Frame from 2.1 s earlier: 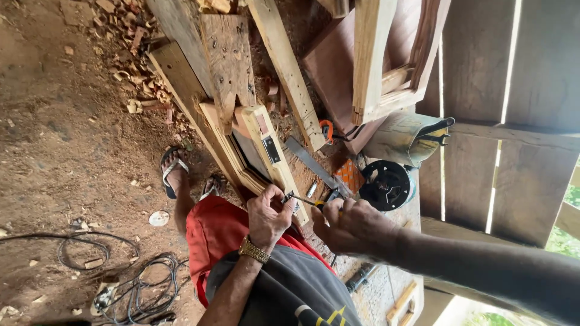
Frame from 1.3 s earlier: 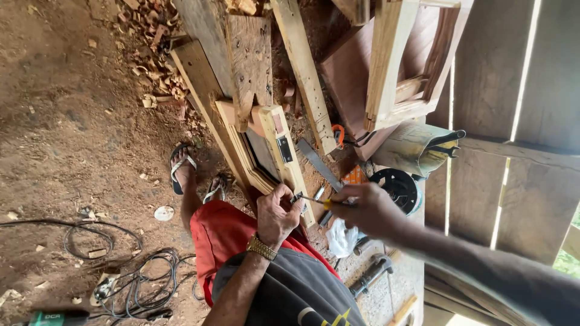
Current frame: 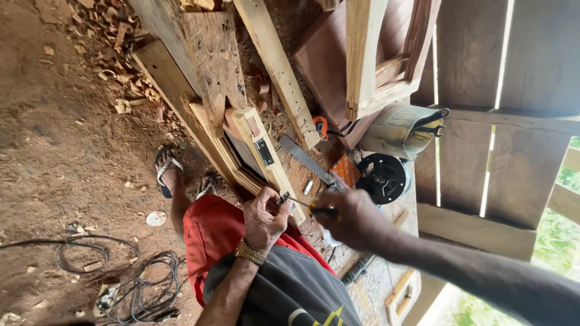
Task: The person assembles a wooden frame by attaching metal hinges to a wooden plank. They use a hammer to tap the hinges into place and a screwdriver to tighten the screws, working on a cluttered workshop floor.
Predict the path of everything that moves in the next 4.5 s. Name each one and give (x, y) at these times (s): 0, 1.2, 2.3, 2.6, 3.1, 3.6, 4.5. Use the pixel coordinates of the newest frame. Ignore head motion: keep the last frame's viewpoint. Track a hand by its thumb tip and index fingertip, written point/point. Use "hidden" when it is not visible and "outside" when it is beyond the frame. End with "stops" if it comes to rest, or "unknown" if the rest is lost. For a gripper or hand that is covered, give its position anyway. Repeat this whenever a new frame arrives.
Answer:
yellow and black screwdriver: (314, 208) (315, 207) (326, 226) (310, 218) (339, 234) (341, 253) (339, 250)
small metal hinge: (286, 200) (284, 202) (276, 196) (268, 189) (281, 204) (281, 206) (284, 209)
left hand: (291, 197)/(279, 201) (288, 196)/(278, 201) (264, 191)/(262, 203) (253, 186)/(250, 197) (284, 205)/(268, 197) (293, 216)/(288, 209) (296, 218)/(291, 213)
right hand: (322, 219)/(315, 210) (318, 215)/(315, 207) (315, 233)/(321, 221) (300, 226)/(307, 212) (343, 250)/(336, 226) (344, 263)/(347, 250) (344, 259)/(344, 248)

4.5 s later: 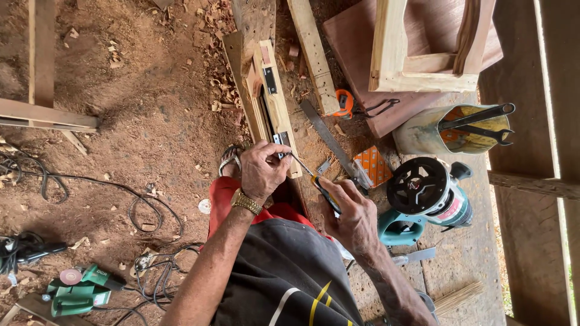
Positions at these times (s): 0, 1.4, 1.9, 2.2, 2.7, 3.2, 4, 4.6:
yellow and black screwdriver: (317, 183) (305, 137) (302, 148) (294, 143) (299, 140) (311, 143) (301, 137) (304, 131)
left hand: (291, 158)/(288, 151) (290, 145)/(287, 141) (290, 152)/(288, 144) (277, 127)/(267, 122) (283, 126)/(275, 133) stops
right hand: (322, 198)/(322, 179) (330, 150)/(316, 131) (304, 156)/(320, 133) (315, 158)/(304, 143) (300, 155)/(303, 131) (327, 167)/(310, 141) (303, 160)/(304, 133) (301, 138)/(311, 134)

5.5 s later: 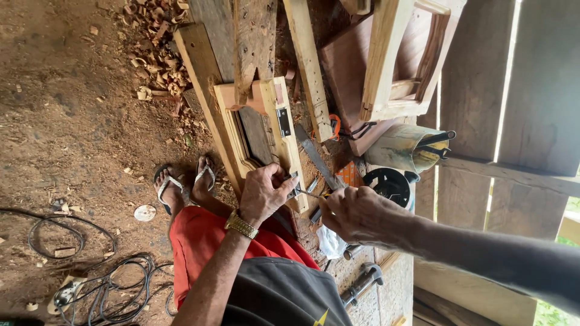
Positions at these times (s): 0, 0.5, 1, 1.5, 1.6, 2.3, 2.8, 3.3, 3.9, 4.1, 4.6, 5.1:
right hand: (342, 219)/(326, 196) (325, 219)/(325, 184) (335, 223)/(328, 200) (336, 215)/(324, 198) (332, 213)/(325, 191) (332, 227)/(324, 198) (333, 211)/(335, 202) (332, 209)/(325, 199) (344, 216)/(328, 194) (329, 226)/(327, 204) (331, 216)/(330, 205) (327, 227)/(322, 203)

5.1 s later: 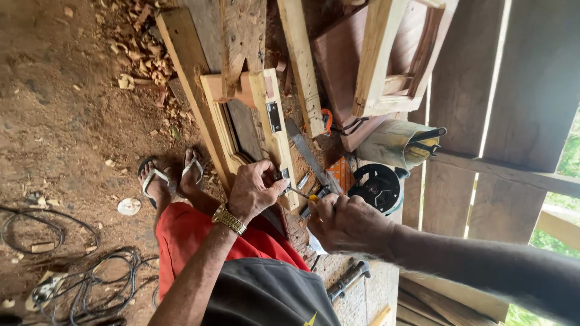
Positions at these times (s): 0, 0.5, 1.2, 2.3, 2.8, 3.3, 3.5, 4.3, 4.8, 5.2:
yellow and black screwdriver: (314, 199) (320, 201) (318, 202) (321, 193) (391, 214) (353, 273) (343, 264) (367, 303) hidden hidden
small metal hinge: (285, 179) (283, 181) (282, 184) (284, 174) (280, 172) (297, 201) (281, 200) (279, 205) stops
left hand: (287, 181)/(275, 177) (287, 180)/(274, 176) (286, 183)/(273, 183) (283, 167)/(272, 165) (265, 157)/(253, 171) (283, 188)/(272, 188) (268, 189)/(261, 182) (271, 195)/(251, 177) (276, 217)/(245, 196) (295, 220)/(284, 203)
right hand: (322, 226)/(317, 202) (327, 211)/(327, 193) (320, 210)/(319, 192) (322, 199)/(318, 192) (372, 220)/(376, 205) (347, 271)/(352, 271) (334, 262)/(342, 262) (322, 249)/(332, 239) (279, 179)/(276, 163) (293, 182)/(288, 179)

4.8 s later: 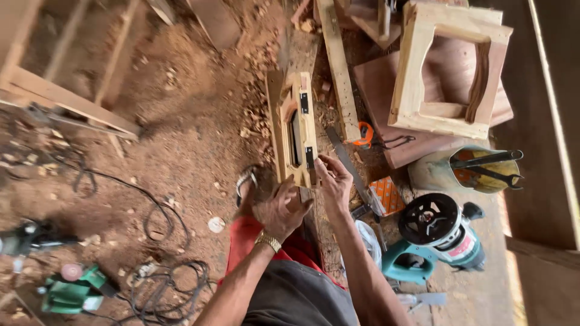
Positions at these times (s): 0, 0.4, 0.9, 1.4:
left hand: (313, 203)/(292, 173) (327, 205)/(316, 173) (318, 154)/(294, 127) (316, 146)/(298, 114)
right hand: (318, 163)/(319, 156) (331, 174)/(328, 174) (321, 118)/(323, 114) (315, 117)/(318, 115)

